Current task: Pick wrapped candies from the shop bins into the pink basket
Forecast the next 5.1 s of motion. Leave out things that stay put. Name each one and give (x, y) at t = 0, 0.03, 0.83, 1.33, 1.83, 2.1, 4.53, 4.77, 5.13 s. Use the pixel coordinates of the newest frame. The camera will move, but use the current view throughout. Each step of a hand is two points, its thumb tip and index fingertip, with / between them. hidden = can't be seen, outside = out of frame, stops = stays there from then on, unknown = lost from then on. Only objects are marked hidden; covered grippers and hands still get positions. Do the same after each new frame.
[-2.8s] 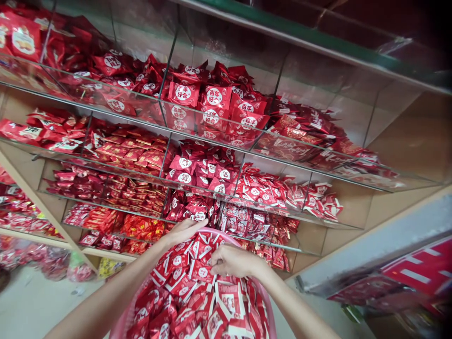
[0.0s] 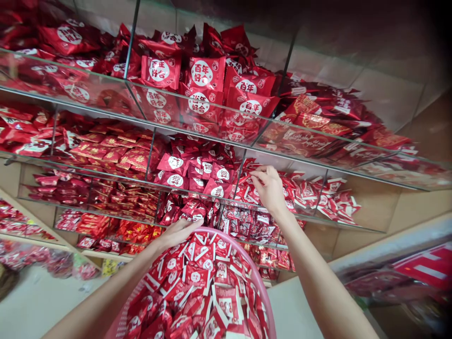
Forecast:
pink plastic basket: (194, 294) (194, 293) (194, 304) (193, 308) (197, 303) (198, 301) hidden (190, 307) (192, 306)
red and white wrapped candy: hidden hidden hidden hidden (237, 223) (256, 188) hidden hidden hidden
red and white wrapped candy: hidden hidden hidden hidden hidden hidden hidden (256, 197) (247, 185)
right hand: (254, 177)/(248, 174) (255, 176)/(249, 173) (215, 259)/(202, 251) (218, 276)/(200, 274) (246, 227)/(233, 220) (255, 186)/(257, 183) (209, 267)/(198, 262) (263, 202)/(254, 195) (242, 189)/(254, 200)

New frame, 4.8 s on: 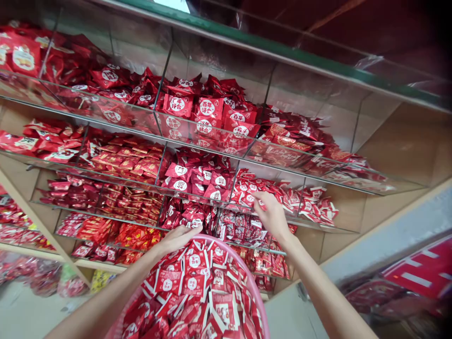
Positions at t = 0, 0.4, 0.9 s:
red and white wrapped candy: (249, 200) (242, 190) (250, 192)
right hand: (254, 204)/(247, 198) (238, 194)/(248, 203) (251, 190)/(251, 196)

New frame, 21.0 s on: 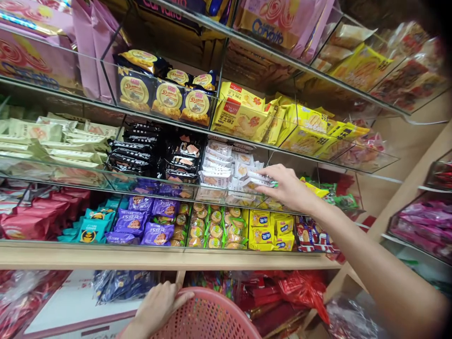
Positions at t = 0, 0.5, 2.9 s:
pink plastic basket: (201, 320) outside (195, 290)
bunch of white snack packets: (257, 181) outside hidden
left hand: (188, 295)/(177, 294) (192, 299)/(177, 302) (180, 287)/(172, 291)
right hand: (256, 186)/(255, 175) outside (226, 180)/(222, 164)

